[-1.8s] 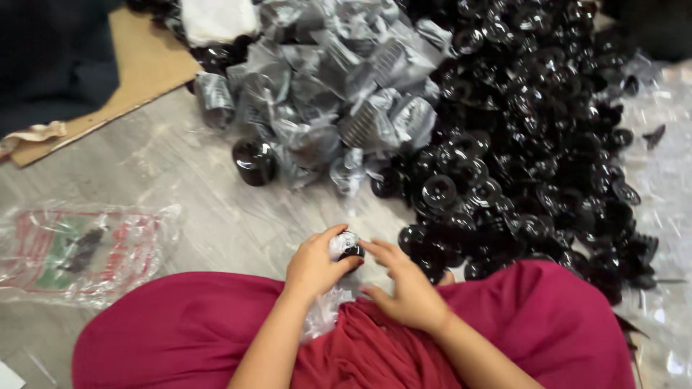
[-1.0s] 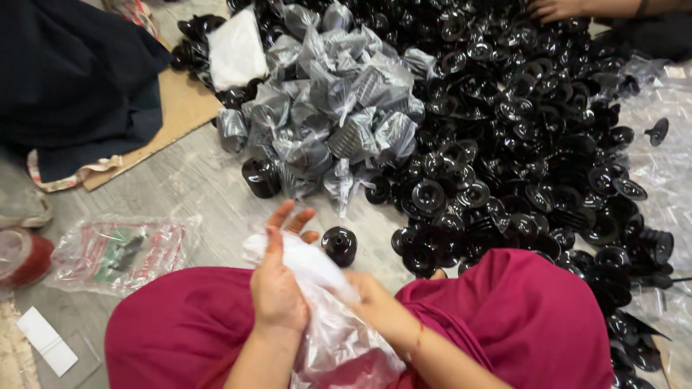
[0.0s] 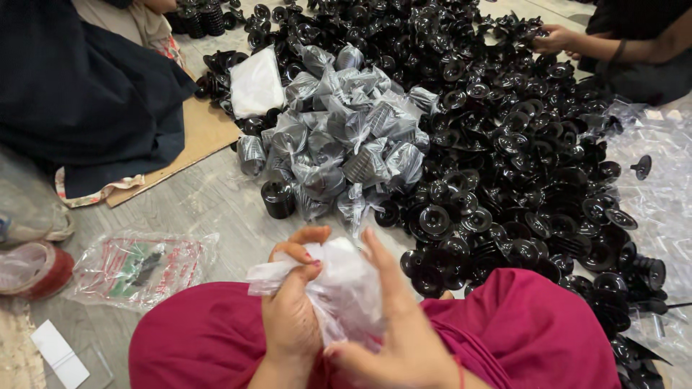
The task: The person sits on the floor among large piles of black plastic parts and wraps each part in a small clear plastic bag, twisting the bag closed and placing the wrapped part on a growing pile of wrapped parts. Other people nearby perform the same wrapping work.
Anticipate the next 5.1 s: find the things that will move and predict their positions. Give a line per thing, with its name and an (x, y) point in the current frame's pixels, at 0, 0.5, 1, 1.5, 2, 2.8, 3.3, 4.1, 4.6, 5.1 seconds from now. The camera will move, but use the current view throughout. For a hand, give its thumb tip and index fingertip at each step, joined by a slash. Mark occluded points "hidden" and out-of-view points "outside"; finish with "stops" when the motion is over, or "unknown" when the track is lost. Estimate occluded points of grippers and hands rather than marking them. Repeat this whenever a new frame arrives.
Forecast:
bunch of clear plastic bags: (337, 290) (335, 296) (340, 289) (350, 309) (353, 306) (350, 313) (373, 336) (363, 343) (346, 351) (346, 328)
small clear plastic bag: hidden hidden hidden hidden hidden hidden (394, 299) (375, 296) (372, 314) (357, 287)
left hand: (316, 270)/(304, 260) (309, 267)/(304, 232) (297, 278)/(308, 238) (334, 271)/(334, 245) (343, 279)/(334, 245) (326, 269)/(335, 267) (362, 291)/(368, 287) (340, 277)/(354, 280) (342, 303)/(343, 307) (334, 277)/(326, 276)
right hand: (353, 342)/(370, 251) (369, 360)/(376, 272) (368, 317)/(366, 311) (372, 301)/(372, 279) (372, 285)/(367, 278) (371, 334)/(363, 349) (426, 266)/(420, 262) (406, 264)/(401, 288) (384, 300)/(384, 292) (367, 255)/(366, 258)

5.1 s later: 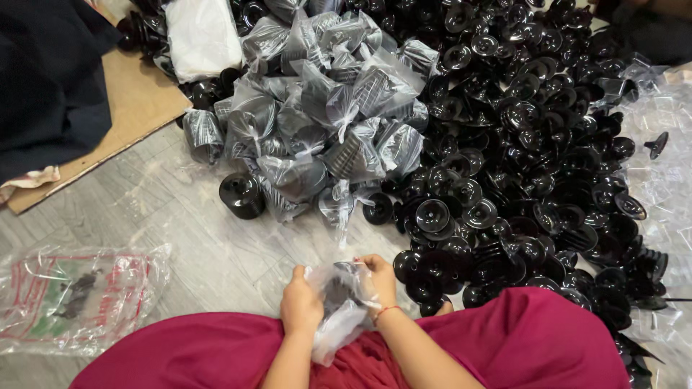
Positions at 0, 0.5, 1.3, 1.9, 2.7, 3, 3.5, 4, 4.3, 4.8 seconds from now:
stack of black plastic discs: (341, 290) outside outside outside (397, 261) outside outside outside outside outside
bunch of clear plastic bags: (333, 335) (295, 355) (235, 334) outside (328, 386) outside outside outside outside outside
small clear plastic bag: (344, 290) (355, 347) (383, 325) (375, 335) (380, 200) (398, 341) outside outside (392, 388) outside
left hand: (317, 278)/(307, 275) (306, 300)/(311, 311) (354, 326)/(340, 286) (350, 326)/(342, 286) (349, 279)/(349, 274) (394, 360)/(396, 341) (371, 351)/(377, 343) (384, 360)/(388, 357) (380, 355)/(390, 350) (375, 359)/(386, 351)
right hand: (354, 254)/(353, 256) (380, 296)/(372, 313) (412, 328)/(413, 315) (397, 318)/(406, 302) (438, 263)/(426, 254) (418, 305)/(412, 297) (407, 370)/(410, 362) (408, 358)/(388, 364) (404, 366)/(382, 340) (404, 353)/(398, 352)

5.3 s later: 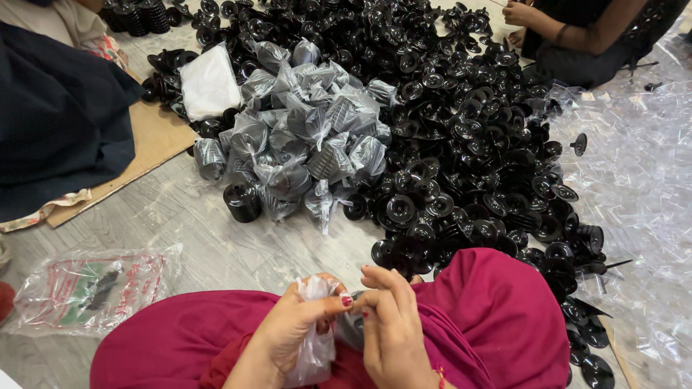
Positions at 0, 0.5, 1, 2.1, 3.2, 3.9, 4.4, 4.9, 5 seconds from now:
stack of black plastic discs: (353, 326) (371, 330) (378, 332) (353, 297) (360, 316) (369, 316) (393, 360) (416, 365) (416, 363)
bunch of clear plastic bags: (314, 346) (319, 348) (324, 348) (287, 299) (272, 300) (289, 286) (342, 340) (321, 331) (323, 329)
small clear plastic bag: (353, 324) (368, 328) (376, 328) (353, 297) (361, 310) (370, 312) (393, 353) (416, 360) (417, 358)
left hand: (342, 300)/(341, 292) (351, 310)/(349, 303) (354, 315)/(351, 308) (367, 321)/(366, 312) (346, 303)/(347, 288) (348, 320)/(358, 305) (377, 324)/(386, 318) (405, 354)/(402, 342) (406, 349)/(403, 337)
right hand: (369, 310)/(360, 302) (364, 323)/(356, 305) (375, 320)/(371, 318) (381, 304)/(374, 305) (383, 292)/(382, 281) (389, 295)/(387, 299) (419, 311)/(415, 311) (429, 321)/(427, 320) (435, 311)/(430, 310)

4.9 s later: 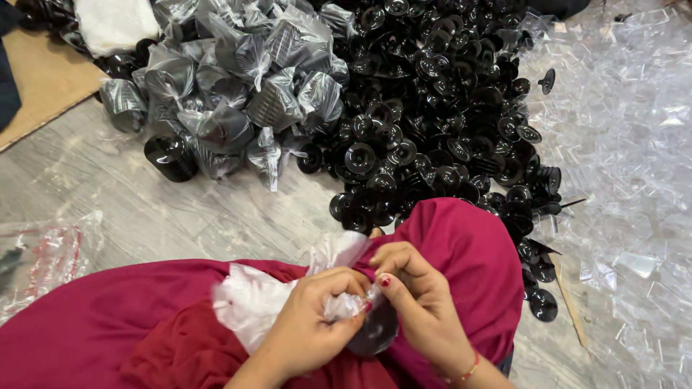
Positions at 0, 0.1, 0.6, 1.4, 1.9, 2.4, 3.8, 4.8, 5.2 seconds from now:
stack of black plastic discs: (371, 327) (371, 326) (364, 310) (368, 307) (368, 300) (367, 268) (352, 265) (358, 284) (357, 272)
bunch of clear plastic bags: (265, 303) (267, 300) (262, 299) (272, 321) (269, 326) (210, 263) (297, 308) (255, 324) (305, 324)
small clear plastic bag: (371, 322) (372, 321) (363, 302) (366, 301) (367, 294) (367, 265) (352, 261) (358, 284) (357, 269)
left hand: (360, 317)/(356, 305) (361, 312)/(357, 300) (355, 295)/(355, 262) (343, 297)/(341, 284) (332, 281)/(336, 275) (317, 269)/(334, 249) (327, 251)/(345, 239) (354, 288)/(363, 287) (344, 270)/(346, 264)
right hand: (385, 280)/(383, 280) (392, 270)/(386, 269) (374, 299)/(374, 269) (374, 272)/(368, 268) (392, 269)/(384, 264) (407, 252)/(380, 231) (359, 241)/(357, 241) (359, 258)/(355, 263) (367, 284)/(362, 284)

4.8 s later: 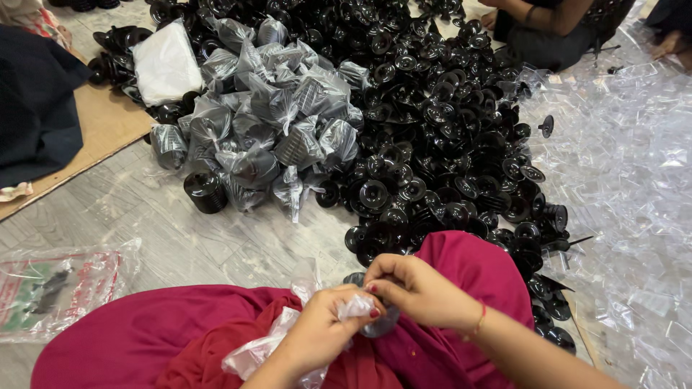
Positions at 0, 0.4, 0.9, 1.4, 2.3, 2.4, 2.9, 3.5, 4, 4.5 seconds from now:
stack of black plastic discs: (373, 310) (372, 297) (381, 323) (380, 326) (370, 321) (374, 318) (374, 333) (370, 341) (367, 334) (365, 332)
bunch of clear plastic bags: (276, 346) (323, 348) (320, 350) (251, 289) (260, 314) (262, 314) (265, 338) (249, 354) (250, 348) (250, 346)
small clear plastic bag: (373, 310) (372, 295) (378, 323) (377, 323) (370, 315) (372, 313) (374, 329) (370, 339) (367, 331) (365, 331)
left hand: (369, 314)/(377, 314) (360, 296)/(362, 291) (353, 311)/(354, 304) (347, 318)/(353, 296) (341, 320)/(350, 302) (341, 312)/(347, 303) (345, 313)/(353, 313) (358, 311)/(347, 298) (354, 316)/(363, 311) (350, 316)/(359, 313)
right hand: (374, 285)/(370, 289) (382, 308)/(377, 307) (371, 317)/(368, 315) (372, 323)/(365, 317) (393, 300)/(395, 309) (396, 298)/(396, 306) (389, 315)/(394, 318) (374, 316)/(370, 316) (373, 314)/(372, 313) (371, 311)/(354, 296)

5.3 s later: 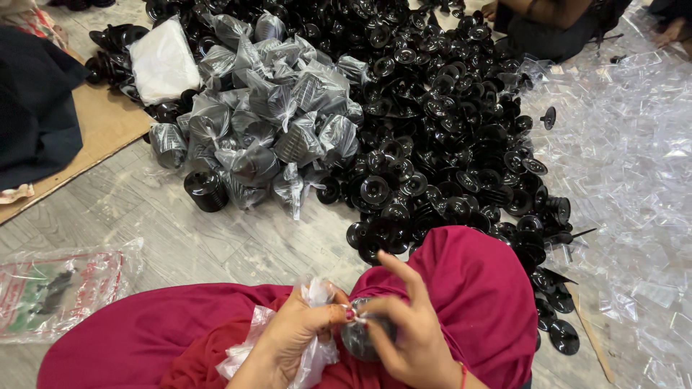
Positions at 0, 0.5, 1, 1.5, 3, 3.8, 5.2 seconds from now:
stack of black plastic discs: (368, 332) (366, 328) (366, 311) (344, 284) hidden hidden hidden
bunch of clear plastic bags: (281, 346) (242, 330) (258, 286) (231, 308) (245, 307) (295, 283) (304, 318)
small clear plastic bag: (365, 328) (364, 325) (365, 310) (345, 282) hidden hidden hidden
stack of black plastic discs: (205, 190) (205, 190) (205, 190) (205, 190) (266, 241) (299, 247) (299, 247)
left hand: (347, 311)/(343, 304) (347, 316)/(346, 294) (351, 313)/(345, 303) (301, 284)/(295, 264) (243, 236)/(249, 239) (249, 256)/(264, 235) (232, 255)/(255, 271)
right hand: (372, 322)/(368, 304) (365, 316)/(365, 315) (372, 316)/(365, 295) (368, 284)/(369, 283) (289, 252)/(270, 231) (323, 312)/(321, 326) (321, 347)/(310, 338)

